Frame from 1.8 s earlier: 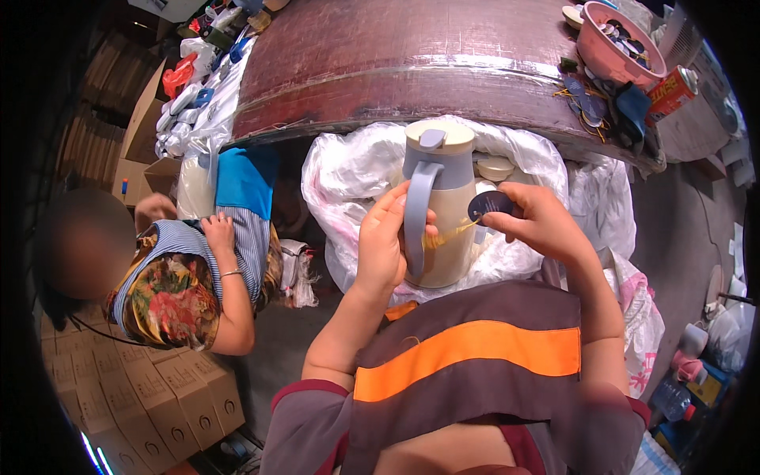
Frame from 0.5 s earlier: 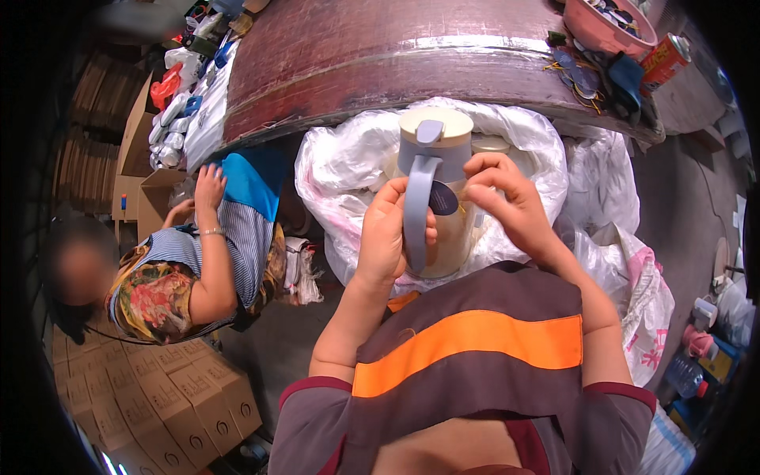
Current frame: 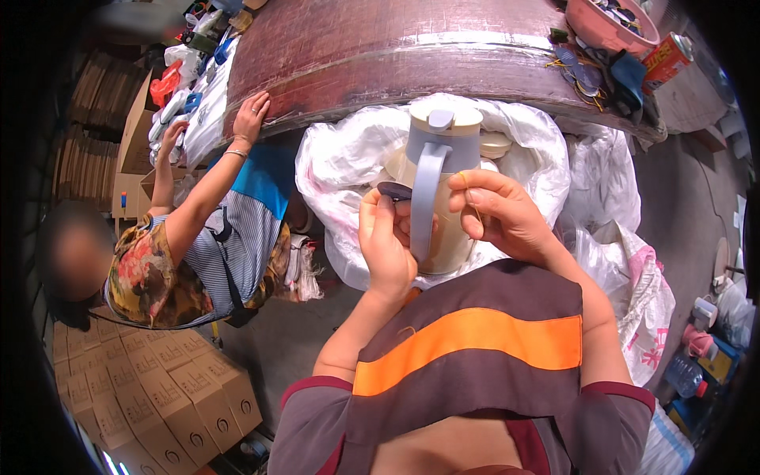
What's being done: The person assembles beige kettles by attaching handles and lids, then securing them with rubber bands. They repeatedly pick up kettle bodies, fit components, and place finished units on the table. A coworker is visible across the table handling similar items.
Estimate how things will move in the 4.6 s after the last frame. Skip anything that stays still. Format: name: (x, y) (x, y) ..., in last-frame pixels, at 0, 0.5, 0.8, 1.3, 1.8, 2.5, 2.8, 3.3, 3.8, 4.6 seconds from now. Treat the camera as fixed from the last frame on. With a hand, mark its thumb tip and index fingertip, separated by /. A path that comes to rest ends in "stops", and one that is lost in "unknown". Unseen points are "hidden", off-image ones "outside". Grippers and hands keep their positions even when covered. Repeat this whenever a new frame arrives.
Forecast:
beige kettle with grey handle and lid: (443, 190) (435, 185) (425, 219) (414, 192) (280, 79) (254, 79) (255, 80) (252, 79) (151, 118) (151, 118)
round hang tag with yellow string: (395, 191) (437, 205) (493, 144) (471, 187) (284, 66) (247, 74) (249, 74) (246, 79) hidden hidden
left hand: (381, 198)/(390, 189) (420, 217)/(412, 182) (420, 208)/(407, 178) (379, 191)/(381, 172) (288, 89)/(269, 69) (259, 93)/(242, 80) (262, 95)/(244, 81) (284, 110)/(277, 106) (399, 150)/(398, 143) (441, 188)/(439, 187)
right hand: (472, 194)/(448, 180) (445, 225)/(444, 208) (501, 151)/(506, 141) (468, 212)/(456, 197) (477, 223)/(471, 195) (474, 234)/(470, 219) (472, 237)/(469, 223) (468, 243)/(465, 225) stops

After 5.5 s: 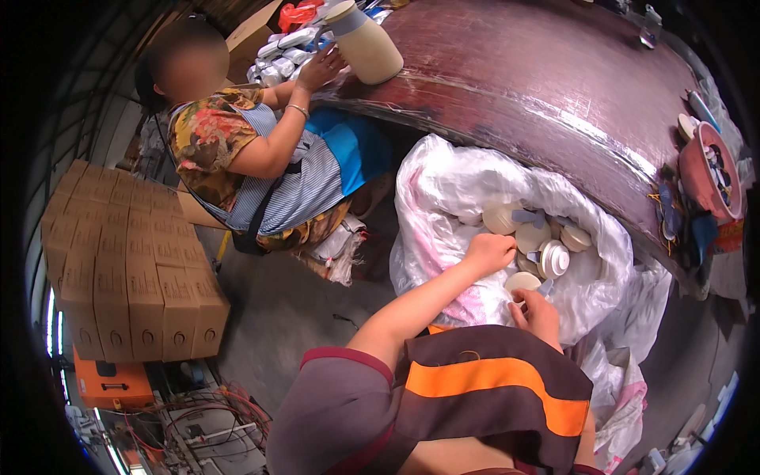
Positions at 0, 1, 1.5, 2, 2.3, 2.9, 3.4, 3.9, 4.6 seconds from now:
left hand: (513, 251)/(511, 248) (514, 250)/(511, 249) (516, 235)/(516, 230) (372, 35)/(357, 19) (388, 34)/(365, 15) (384, 32)/(363, 12) (393, 34)/(381, 20) (524, 239)/(531, 215) (526, 242)/(533, 220)

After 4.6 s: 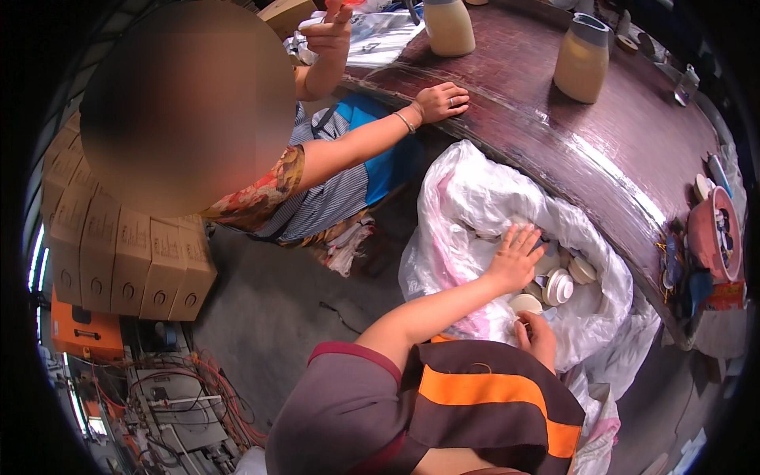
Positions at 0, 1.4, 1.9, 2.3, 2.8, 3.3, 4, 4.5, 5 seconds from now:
right hand: (518, 326)/(522, 315) (520, 324)/(523, 319) (459, 144)/(464, 136) (427, 106)/(431, 95) (433, 113)/(439, 103) (435, 119)/(443, 111) (423, 111)/(430, 102) (426, 113)/(436, 105) (427, 116)/(435, 111)

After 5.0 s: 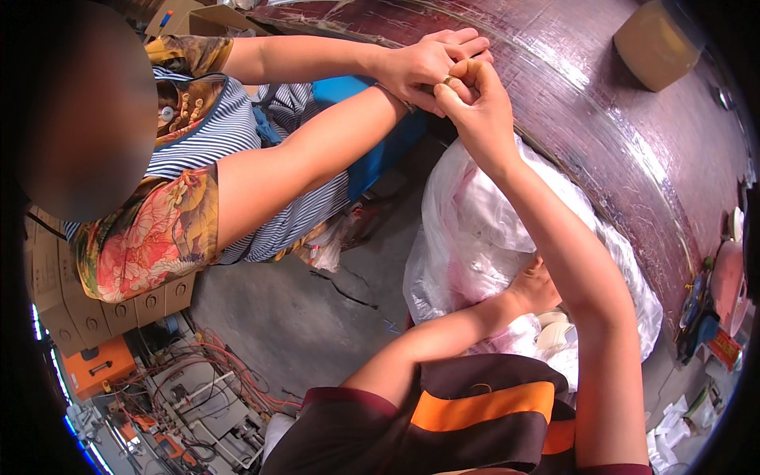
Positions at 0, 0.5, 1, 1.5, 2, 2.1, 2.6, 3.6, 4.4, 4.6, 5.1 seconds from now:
small gold ring: (448, 80) (439, 77) (444, 69) (447, 77) (486, 99) (512, 133) (591, 300) (609, 354) (575, 354) (577, 358) (573, 384)
right hand: (439, 87)/(452, 76) (433, 87)/(444, 70) (436, 77)/(440, 65) (441, 84)/(451, 74) (487, 102)/(482, 96) (532, 131)/(507, 129) (618, 275)/(577, 292) (634, 345)/(597, 340) (560, 370)/(588, 340) (565, 372)/(595, 340) (569, 393)/(587, 371)

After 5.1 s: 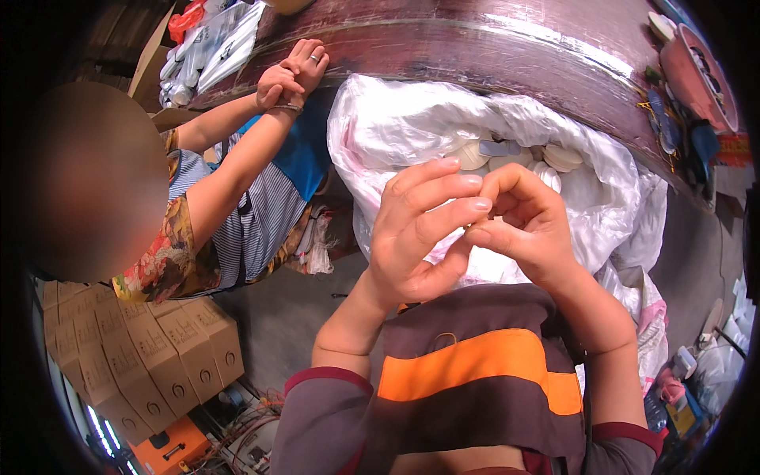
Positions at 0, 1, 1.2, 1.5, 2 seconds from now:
small gold ring: (470, 222) (438, 188) (442, 189) (447, 196) (448, 202)
left hand: (458, 234)/(478, 198) (394, 189)/(445, 176) (403, 190)/(448, 179) (413, 193)/(449, 185) (421, 202)/(447, 189)
right hand: (471, 234)/(479, 201) (521, 202)/(507, 206) (522, 203)/(508, 206) (523, 203)/(507, 208) (515, 218)/(505, 219)

